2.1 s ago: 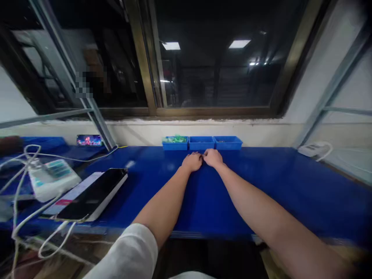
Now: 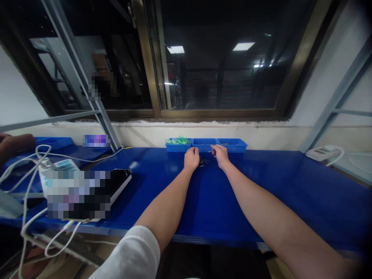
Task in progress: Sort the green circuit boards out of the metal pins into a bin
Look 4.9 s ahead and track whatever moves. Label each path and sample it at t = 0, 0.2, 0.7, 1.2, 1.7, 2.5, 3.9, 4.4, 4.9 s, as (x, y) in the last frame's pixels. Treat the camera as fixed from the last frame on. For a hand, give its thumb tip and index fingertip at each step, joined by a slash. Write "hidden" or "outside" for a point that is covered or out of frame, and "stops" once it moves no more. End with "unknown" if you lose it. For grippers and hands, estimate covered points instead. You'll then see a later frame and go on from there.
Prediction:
left hand: (197, 148)/(198, 150) (197, 149)/(197, 150) (205, 159)/(204, 157) (204, 157)/(205, 155) (202, 154)/(204, 154) (196, 151)/(198, 149) (198, 154)/(200, 153) (198, 155)/(200, 153) (203, 155)/(205, 152)

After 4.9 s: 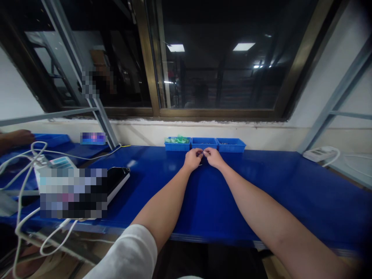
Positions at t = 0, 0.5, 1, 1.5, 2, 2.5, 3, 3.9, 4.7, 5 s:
thin metal pin: hidden hidden hidden hidden hidden hidden hidden (203, 153) (205, 153) (211, 147)
left hand: (202, 155)/(203, 152) (202, 154)/(203, 154) (195, 151)/(196, 149) (196, 153)/(196, 151) (207, 162)/(200, 154) (207, 161)/(204, 155) (207, 161)/(204, 155) (202, 154)/(203, 155) (199, 151)/(200, 156) (198, 150)/(199, 152)
right hand: (204, 152)/(202, 154) (206, 146)/(206, 154) (219, 138)/(207, 144) (201, 158)/(200, 155) (205, 157)/(203, 157) (205, 158)/(204, 157) (202, 157)/(204, 160) (204, 149)/(204, 154) (208, 149)/(206, 152) (215, 145)/(214, 146)

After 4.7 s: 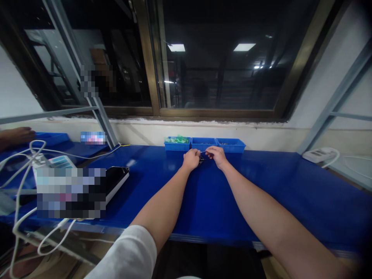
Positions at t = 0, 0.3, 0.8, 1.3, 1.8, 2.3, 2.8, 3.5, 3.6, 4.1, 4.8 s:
thin metal pin: (205, 153) (211, 147) hidden hidden hidden hidden hidden hidden hidden hidden hidden
left hand: (199, 151)/(200, 156) (198, 150)/(199, 152) (202, 158)/(200, 156) (201, 159)/(203, 158) (201, 159)/(202, 156) (199, 153)/(200, 155) (199, 152)/(200, 154) (199, 153)/(197, 150) (200, 154)/(199, 151) (200, 158)/(201, 156) (200, 153)/(201, 153)
right hand: (207, 149)/(206, 152) (215, 145)/(214, 146) (206, 156)/(204, 151) (203, 159)/(201, 156) (204, 156)/(202, 157) (203, 151)/(204, 154) (205, 151)/(205, 152) (215, 147)/(218, 141) (209, 153)/(208, 147) (203, 159)/(200, 158) (206, 149)/(206, 155)

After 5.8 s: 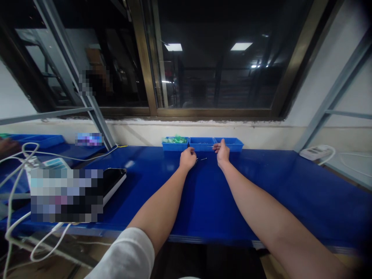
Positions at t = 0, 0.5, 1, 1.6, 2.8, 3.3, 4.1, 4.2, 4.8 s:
left hand: (193, 154)/(194, 149) (195, 155)/(196, 152) (196, 156)/(198, 154) (203, 157)/(201, 154) (193, 153)/(194, 151) (202, 159)/(194, 156) (200, 159)/(197, 159) (201, 158)/(197, 158) (198, 154)/(200, 154)
right hand: (224, 139)/(214, 144) (203, 154)/(203, 151) (202, 158)/(201, 159) (202, 150)/(203, 151) (214, 140)/(207, 140) (213, 141)/(207, 146) (202, 157)/(198, 157) (202, 157)/(200, 158) (202, 149)/(203, 152)

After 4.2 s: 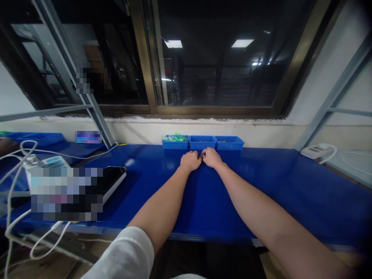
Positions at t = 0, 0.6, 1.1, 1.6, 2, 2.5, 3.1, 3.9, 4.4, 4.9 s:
left hand: (201, 157)/(197, 157) (198, 152)/(201, 153) (194, 150)/(195, 148) (210, 162)/(204, 155) (198, 153)/(198, 147) (202, 151)/(203, 152) (203, 152)/(203, 150) (201, 151)/(202, 152) (202, 150)/(201, 149) (198, 153)/(197, 151)
right hand: (202, 156)/(200, 156) (202, 147)/(203, 151) (208, 140)/(207, 134) (206, 150)/(204, 149) (202, 151)/(198, 152) (201, 160)/(198, 158) (202, 154)/(202, 153) (205, 145)/(206, 154) (211, 143)/(209, 147) unknown

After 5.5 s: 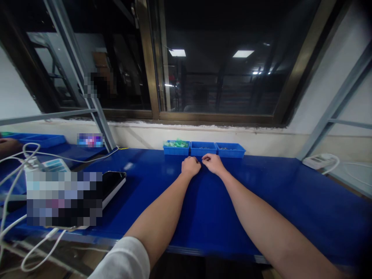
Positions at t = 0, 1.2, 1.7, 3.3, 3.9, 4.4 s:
thin metal pin: hidden (201, 159) (202, 159) (218, 162) (219, 156) hidden
right hand: (204, 161)/(202, 159) (204, 159)/(203, 163) (203, 159)/(202, 159) (221, 147)/(220, 154) (221, 151)/(219, 152) (198, 167)/(199, 163)

